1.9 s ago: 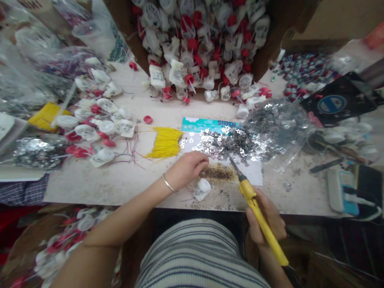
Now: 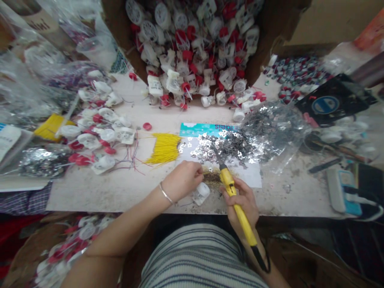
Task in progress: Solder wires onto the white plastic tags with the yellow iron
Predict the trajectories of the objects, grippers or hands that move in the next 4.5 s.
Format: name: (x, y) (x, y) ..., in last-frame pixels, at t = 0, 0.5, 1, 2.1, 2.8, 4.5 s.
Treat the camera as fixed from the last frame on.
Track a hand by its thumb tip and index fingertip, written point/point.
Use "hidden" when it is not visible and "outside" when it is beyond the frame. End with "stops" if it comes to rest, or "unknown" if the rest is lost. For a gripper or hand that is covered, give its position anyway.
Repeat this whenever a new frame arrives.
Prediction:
yellow soldering iron: (235, 200) (215, 192) (235, 188) (234, 199) (248, 242) (243, 190)
white plastic tag with red wheel: (201, 194) (197, 194) (212, 182) (206, 183) (203, 181) hidden
left hand: (201, 177)/(202, 179) (191, 182)/(196, 181) (196, 192)/(202, 189) (201, 191)/(204, 192) (196, 188)/(199, 194) unknown
right hand: (226, 197)/(225, 202) (209, 193)/(210, 198) (220, 181)/(226, 187) (225, 196)/(228, 196) (243, 240)/(234, 228) (231, 186)/(236, 193)

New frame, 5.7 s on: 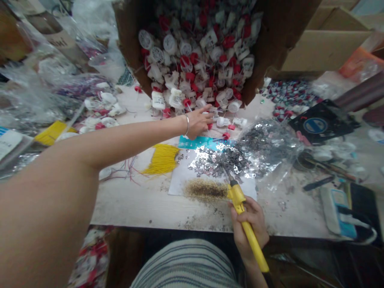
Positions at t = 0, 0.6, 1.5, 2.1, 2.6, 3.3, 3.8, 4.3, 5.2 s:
yellow soldering iron: (244, 220) (252, 227) (223, 207) (218, 202) (223, 210) (248, 263) (247, 264) (235, 240) (220, 209)
white plastic tag with red wheel: (234, 106) (235, 107) (200, 198) (201, 197) (203, 194) (205, 194) (205, 194) (206, 194) (204, 199)
left hand: (201, 133)/(204, 134) (243, 120)/(245, 122) (199, 196)/(204, 193) (180, 207)/(181, 209) (189, 196)/(192, 200) (199, 201)/(199, 204) (201, 201)/(201, 204) (202, 202)/(202, 203) (200, 188)/(202, 188)
right hand: (234, 211)/(237, 223) (240, 215)/(245, 228) (212, 200)/(215, 206) (212, 200)/(209, 203) (204, 204)/(214, 208) (246, 266)/(241, 248) (245, 268)/(238, 247) unknown

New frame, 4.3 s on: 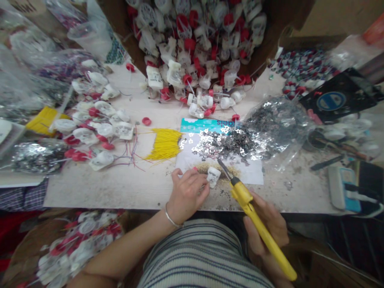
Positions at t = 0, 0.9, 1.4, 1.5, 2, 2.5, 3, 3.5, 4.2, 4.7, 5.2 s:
yellow soldering iron: (244, 218) (227, 190) (246, 207) (251, 210) (247, 208) (252, 210) (249, 209) (228, 192) (237, 185) (259, 225) (257, 227)
white plastic tag with red wheel: (213, 176) (211, 182) (208, 186) (208, 186) (207, 185) (207, 186) (207, 185) (210, 188) (211, 191) stops
short yellow wire: hidden hidden hidden hidden hidden hidden hidden hidden (166, 148) (213, 170) (214, 170)
left hand: (208, 184)/(208, 185) (206, 171)/(207, 171) (202, 172)/(202, 172) (203, 170)/(202, 172) (203, 166)/(201, 170) (204, 165)/(201, 171) (204, 165)/(201, 171) (207, 168)/(204, 172) (172, 155)/(175, 157) (211, 169)/(211, 172) (211, 168)/(210, 173)

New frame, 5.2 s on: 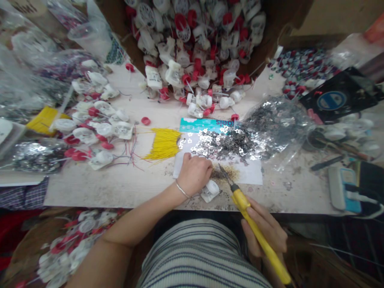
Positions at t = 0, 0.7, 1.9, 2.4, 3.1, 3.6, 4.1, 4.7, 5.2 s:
yellow soldering iron: (254, 226) (251, 225) (232, 195) (238, 203) (229, 190) (236, 197) (252, 240) (250, 241) (236, 199)
white plastic tag with red wheel: (210, 191) (210, 191) (212, 193) (218, 198) (212, 175) (211, 177) stops
short yellow wire: (212, 170) (213, 170) (195, 168) (203, 193) (200, 171) stops
left hand: (210, 167)/(208, 173) (210, 168)/(209, 173) (197, 164)/(201, 160) (189, 205)/(198, 204) (208, 185)/(209, 185) (205, 185)/(206, 186) (203, 183)/(204, 188) stops
right hand: (246, 218)/(246, 208) (243, 218)/(242, 206) (219, 196)/(225, 202) (226, 202)/(228, 204) (211, 187)/(220, 187) (224, 192)/(226, 192) (250, 239)/(244, 230) (246, 238)/(239, 227) (227, 195)/(226, 201)

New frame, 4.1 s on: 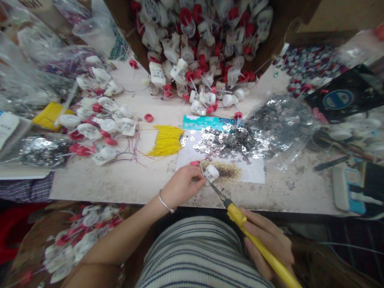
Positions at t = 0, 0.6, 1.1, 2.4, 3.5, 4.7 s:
yellow soldering iron: (254, 238) (252, 239) (239, 197) (211, 159) (251, 188) (227, 191)
white plastic tag with red wheel: (208, 98) (208, 98) (208, 98) (208, 98) (202, 93) (199, 186)
left hand: (205, 180)/(206, 186) (206, 180)/(207, 185) (204, 181)/(206, 186) (149, 175)/(147, 166) (210, 106)/(200, 91) (202, 175)/(209, 190)
right hand: (252, 237)/(246, 228) (248, 236)/(241, 224) (230, 193)/(229, 199) (209, 165)/(202, 160) (237, 181)/(243, 188) (212, 189)/(220, 193)

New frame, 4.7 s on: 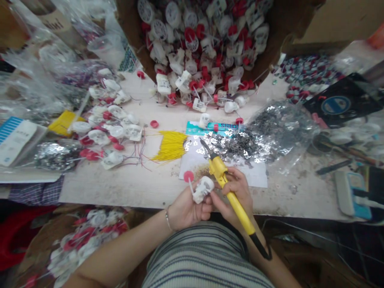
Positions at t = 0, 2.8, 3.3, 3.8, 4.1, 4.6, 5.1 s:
yellow soldering iron: (230, 194) (251, 195) (247, 199) (235, 197) (259, 218) (266, 241) (257, 227)
white plastic tag with red wheel: (203, 190) (218, 179) stops
left hand: (205, 179)/(212, 193) (208, 237)/(217, 232) (209, 196)/(210, 197) (206, 184)/(209, 181) (205, 182)/(206, 182) (212, 187)/(212, 190) (213, 187)/(212, 189)
right hand: (216, 192)/(223, 196) (236, 188)/(243, 196) (229, 197)/(240, 203) (224, 193)/(230, 195) (251, 214)/(254, 203) (259, 240)/(255, 224) unknown

